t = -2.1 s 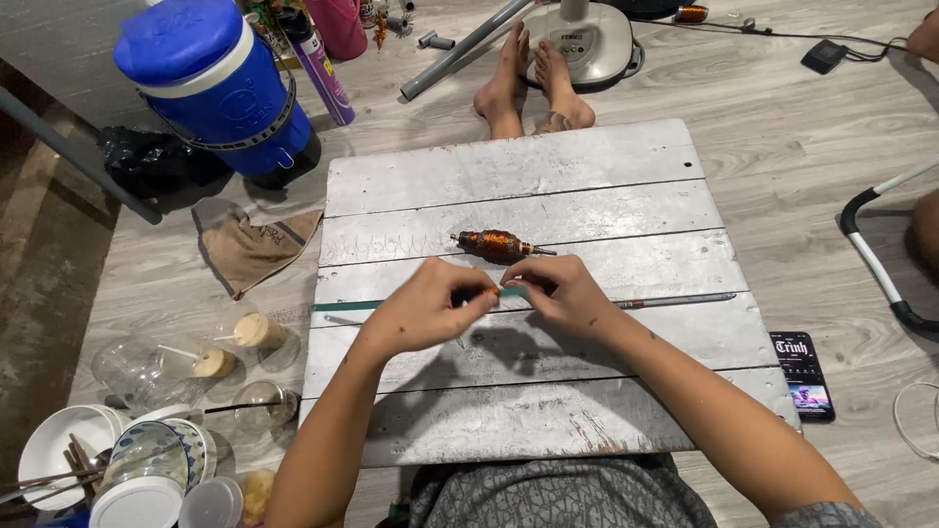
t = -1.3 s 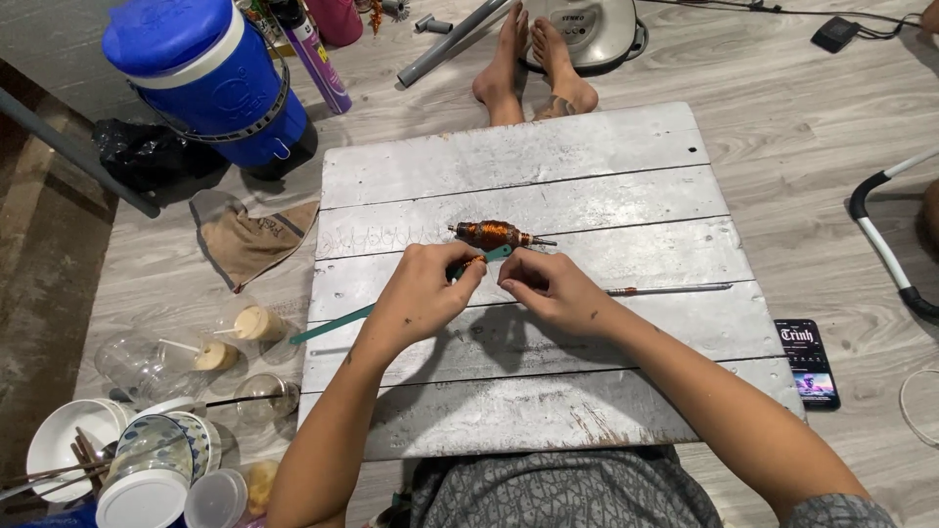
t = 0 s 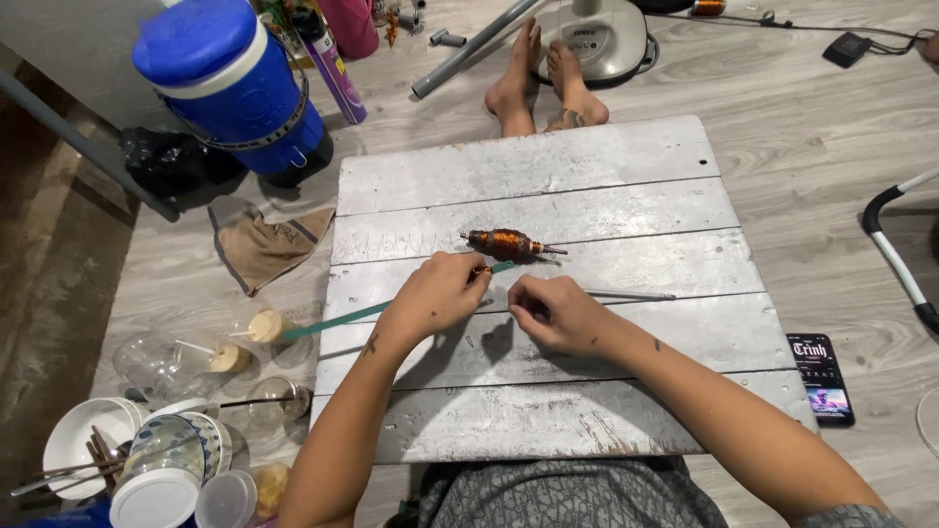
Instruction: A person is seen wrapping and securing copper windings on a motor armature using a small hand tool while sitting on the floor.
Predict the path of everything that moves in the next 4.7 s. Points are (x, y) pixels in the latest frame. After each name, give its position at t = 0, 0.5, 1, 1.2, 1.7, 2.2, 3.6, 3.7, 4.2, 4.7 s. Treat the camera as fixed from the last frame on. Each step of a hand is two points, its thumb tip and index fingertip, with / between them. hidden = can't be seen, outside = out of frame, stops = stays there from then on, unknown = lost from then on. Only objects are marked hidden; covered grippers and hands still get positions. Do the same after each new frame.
green hacksaw blade: (399, 301) (408, 327) (435, 312) (425, 323) (426, 311) (422, 326) (422, 335) (414, 337) (418, 331) (411, 326)
left hand: (482, 274)/(481, 282) (495, 325)/(496, 338) (503, 304)/(511, 320) (502, 322)/(512, 330) (496, 285)/(499, 288) (502, 321)/(508, 326) (505, 317)/(509, 329) (501, 305)/(502, 320) (502, 279)/(504, 299) (498, 277)/(500, 290)
right hand: (514, 311)/(513, 309) (518, 301)/(517, 301) (517, 293)/(518, 296) (519, 292)/(522, 294) (517, 301)/(519, 300) (524, 293)/(519, 289) (530, 284)/(524, 283) (532, 289)/(521, 284) (524, 297)/(521, 296) (550, 374)/(572, 380)

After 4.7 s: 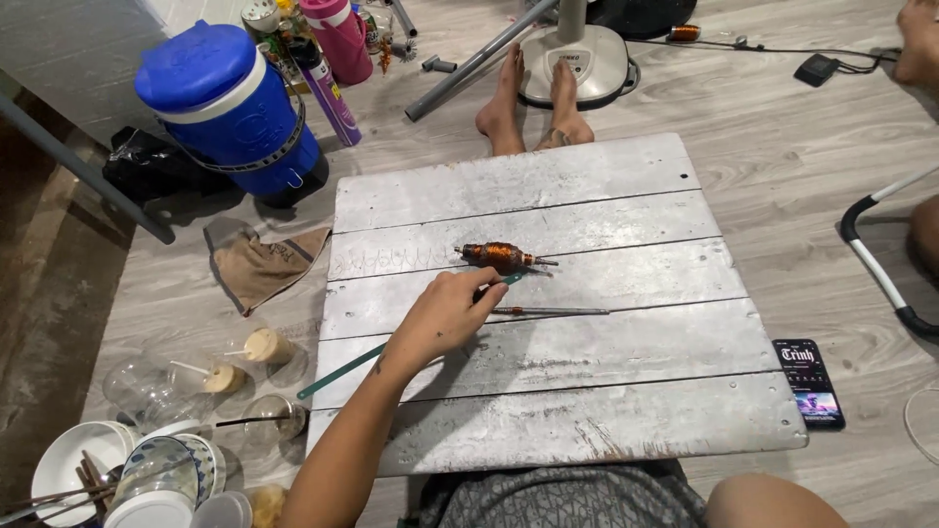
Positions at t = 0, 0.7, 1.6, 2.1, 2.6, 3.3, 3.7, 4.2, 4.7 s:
green hacksaw blade: (411, 334) (413, 337) (392, 322) (356, 311) (347, 329) (374, 299) (426, 303) (417, 309) (420, 331)
grey metal blade with copper wire wrap: (550, 311) (550, 311) (553, 311) (588, 345) (640, 354) (668, 322) (662, 335) stops
left hand: (497, 284)/(499, 298) (492, 284)/(493, 297) (478, 287)/(480, 303) (412, 270)/(423, 284) (412, 283)/(417, 301) (457, 274)/(462, 282) (514, 300)/(507, 306) (500, 301)/(490, 308) (505, 323)/(500, 334)
right hand: (551, 379)/(573, 384) (534, 403)/(576, 402) (543, 311)/(540, 304) (568, 342)/(554, 336) (619, 345)/(599, 330) (652, 302)/(653, 297) (538, 334)/(534, 307) (518, 302)/(514, 302) (521, 299)/(520, 300)

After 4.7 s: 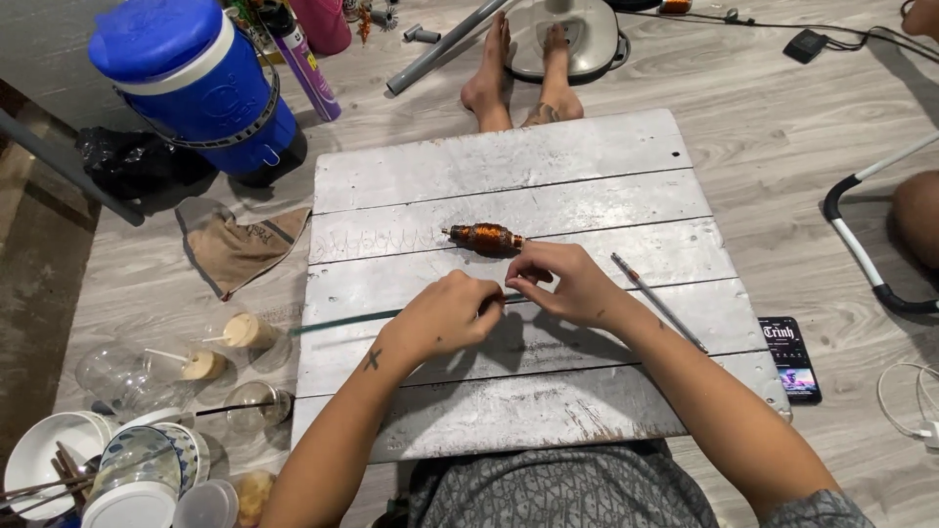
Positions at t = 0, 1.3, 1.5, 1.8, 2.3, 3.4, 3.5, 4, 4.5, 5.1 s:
green hacksaw blade: (409, 312) (401, 306) (411, 306) (410, 327) (398, 320) (412, 324) (413, 324) (413, 339) (407, 333) (411, 328)
left hand: (496, 303)/(490, 314) (473, 270)/(473, 283) (481, 277)/(481, 299) (493, 314)/(492, 330) (476, 270)/(470, 298) (476, 264)/(490, 272) (476, 262)/(494, 265) (503, 318)/(511, 334) (478, 272)/(487, 285) (480, 267)/(489, 283)

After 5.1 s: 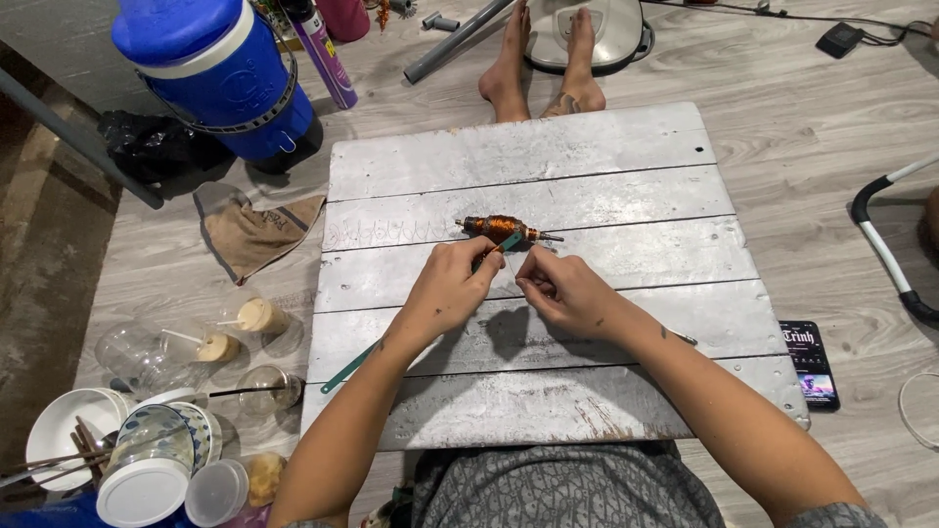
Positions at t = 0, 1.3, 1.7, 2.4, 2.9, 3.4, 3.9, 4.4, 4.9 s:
green hacksaw blade: (421, 312) (417, 314) (428, 315) (412, 313) (408, 325) (418, 314) (410, 290) (333, 259) (287, 243)
grey metal blade with copper wire wrap: (666, 329) hidden hidden hidden hidden hidden hidden (627, 297) (664, 300)
left hand: (493, 254)/(501, 270) (494, 264)/(496, 285) (511, 296)/(518, 314) (494, 269)/(497, 287) (503, 301)/(506, 316) (493, 254)/(501, 271) (467, 225)/(476, 245) (382, 195)/(395, 214) (314, 183)/(332, 201)
right hand: (523, 285)/(521, 283) (522, 285)/(521, 286) (523, 279)/(522, 280) (520, 279)/(515, 280) (522, 282)/(519, 283) (523, 278)/(522, 275) (524, 261)/(513, 248) (581, 285)/(563, 260) (623, 298)/(624, 287)

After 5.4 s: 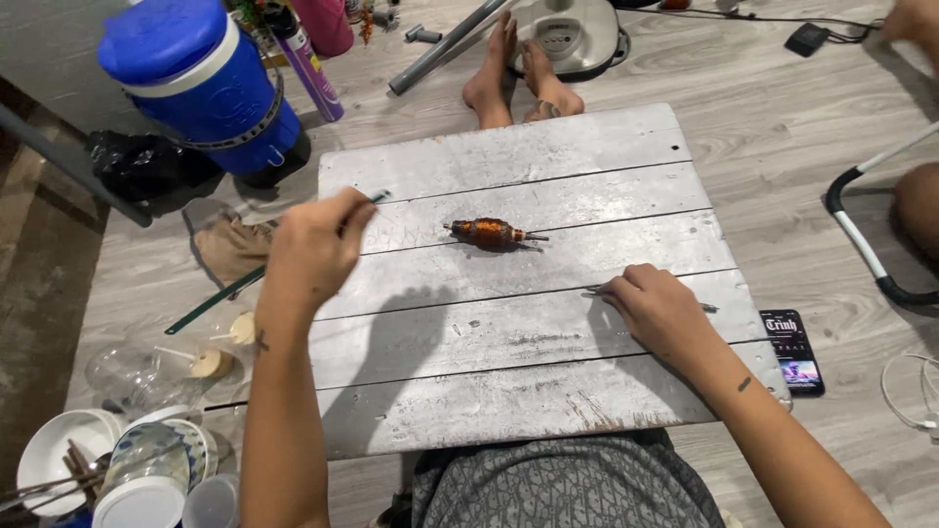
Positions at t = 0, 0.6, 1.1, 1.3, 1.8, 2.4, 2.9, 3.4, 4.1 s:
green hacksaw blade: (279, 263) (402, 261) (403, 282) (392, 290) (415, 280) (402, 286) (407, 287) (415, 278) (400, 285)
grey metal blade with copper wire wrap: (651, 298) (658, 274) stops
left hand: (374, 209)/(370, 217) (490, 245)/(489, 247) (488, 274)/(497, 292) (482, 255)/(483, 279) (481, 238)/(485, 267) (479, 240)/(484, 261) (496, 271)/(502, 282) (479, 233)/(489, 253) (480, 244)/(483, 265)
right hand: (605, 292)/(611, 289) (490, 250)/(491, 256) (507, 255)/(506, 257) (506, 264)/(503, 263) (507, 260)/(505, 258) (508, 270)/(501, 266) (519, 250)/(517, 246) (510, 263)/(507, 262) (511, 273)/(506, 266)

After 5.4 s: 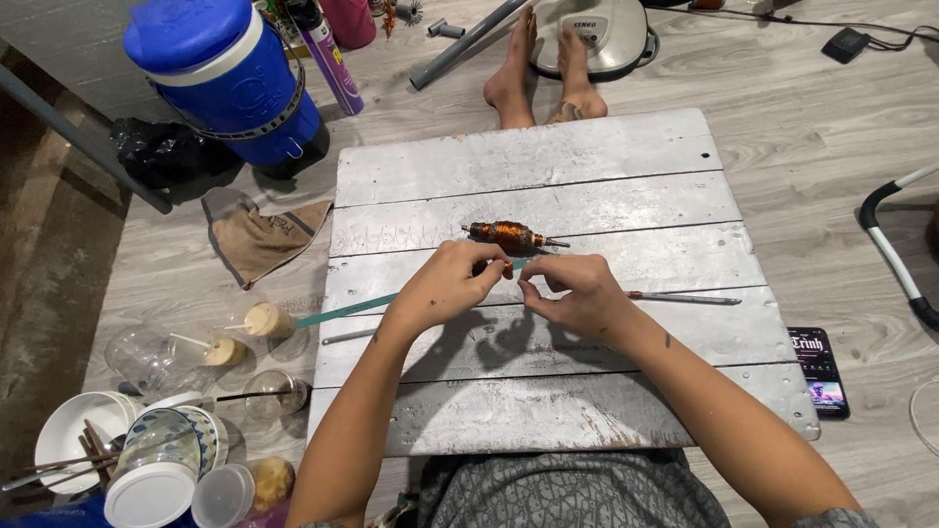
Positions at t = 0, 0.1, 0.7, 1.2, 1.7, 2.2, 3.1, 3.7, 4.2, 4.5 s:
green hacksaw blade: (414, 293) (417, 292) (433, 291) (412, 304) (411, 305) (423, 299) (406, 301) (423, 295) (416, 305) (405, 306)
left hand: (496, 259)/(502, 282) (496, 257)/(504, 280) (494, 259)/(504, 284) (504, 291)/(510, 308) (493, 265)/(499, 291) (489, 258)/(501, 280) (496, 279)/(503, 296) (493, 256)/(494, 285) (500, 292)/(498, 321) (496, 281)/(494, 311)

